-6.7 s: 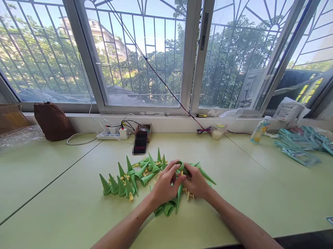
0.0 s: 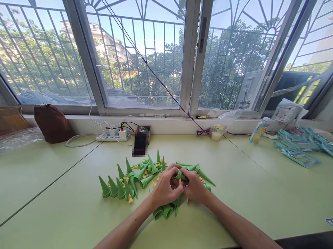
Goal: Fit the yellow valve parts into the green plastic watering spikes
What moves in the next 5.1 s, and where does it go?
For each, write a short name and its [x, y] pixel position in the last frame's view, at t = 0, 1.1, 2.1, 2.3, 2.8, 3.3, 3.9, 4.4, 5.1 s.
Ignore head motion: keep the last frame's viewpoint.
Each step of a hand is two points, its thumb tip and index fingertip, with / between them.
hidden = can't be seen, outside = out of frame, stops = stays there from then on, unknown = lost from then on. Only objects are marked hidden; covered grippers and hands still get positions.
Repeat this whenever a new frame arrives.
green plastic watering spike: [181, 175] [181, 169] [182, 166] [182, 165] [181, 165] [181, 165] [181, 166] [181, 165] [165, 157]
yellow valve part: [180, 181] [177, 173] [181, 171] [182, 170] [183, 168] [182, 170] [183, 171] [181, 170] [168, 161]
left hand: [180, 184]/[179, 182] [180, 175]/[182, 172] [181, 176]/[183, 161] [181, 177]/[184, 160] [181, 175]/[183, 159] [181, 173]/[181, 161] [182, 174]/[180, 163] [182, 174]/[180, 161] [174, 163]/[169, 156]
right hand: [183, 185]/[177, 181] [182, 176]/[179, 174] [180, 175]/[178, 171] [180, 174]/[179, 173] [178, 173]/[179, 176] [181, 178]/[179, 177] [179, 176]/[178, 176] [180, 177]/[177, 173] [181, 170]/[178, 164]

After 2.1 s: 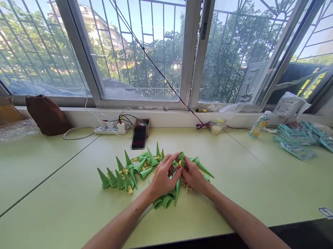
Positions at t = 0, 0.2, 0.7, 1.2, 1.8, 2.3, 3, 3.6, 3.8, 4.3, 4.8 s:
green plastic watering spike: [181, 158] [181, 158] [180, 158] [180, 158] [179, 159] [180, 158] [164, 150] hidden hidden hidden hidden
yellow valve part: [180, 163] [181, 162] [181, 161] [181, 162] [181, 163] [179, 163] [166, 154] hidden hidden hidden hidden
left hand: [179, 168]/[182, 154] [180, 169]/[182, 153] [180, 168]/[182, 152] [179, 166]/[180, 154] [180, 166]/[179, 156] [180, 167]/[179, 154] [172, 156]/[167, 149] [182, 169]/[176, 158] [177, 162]/[174, 156] [166, 165]/[165, 168] [167, 162]/[167, 165]
right hand: [179, 167]/[177, 164] [178, 167]/[178, 166] [177, 166]/[178, 168] [179, 171]/[178, 169] [178, 169]/[177, 169] [178, 169]/[175, 166] [180, 162]/[177, 157] [186, 157]/[183, 158] [185, 159]/[182, 159] stops

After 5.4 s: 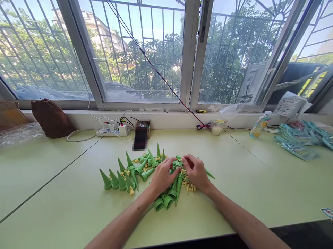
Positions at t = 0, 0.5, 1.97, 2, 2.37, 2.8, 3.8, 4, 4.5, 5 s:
left hand: [180, 167]/[179, 162] [181, 170]/[181, 162] [175, 161]/[174, 157] [175, 161]/[174, 156] [175, 160]/[173, 156] [175, 161]/[173, 156] [176, 163]/[174, 157] stops

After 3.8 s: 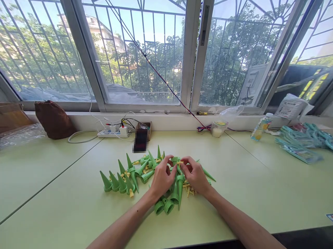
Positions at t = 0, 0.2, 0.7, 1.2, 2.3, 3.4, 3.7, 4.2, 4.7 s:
right hand: [181, 164]/[180, 164] [181, 164]/[180, 164] [181, 164]/[180, 166] [180, 164]/[180, 167] [181, 164]/[180, 168] [182, 162]/[183, 169] [180, 165]/[180, 167] [180, 164]/[181, 168] [181, 162]/[185, 171]

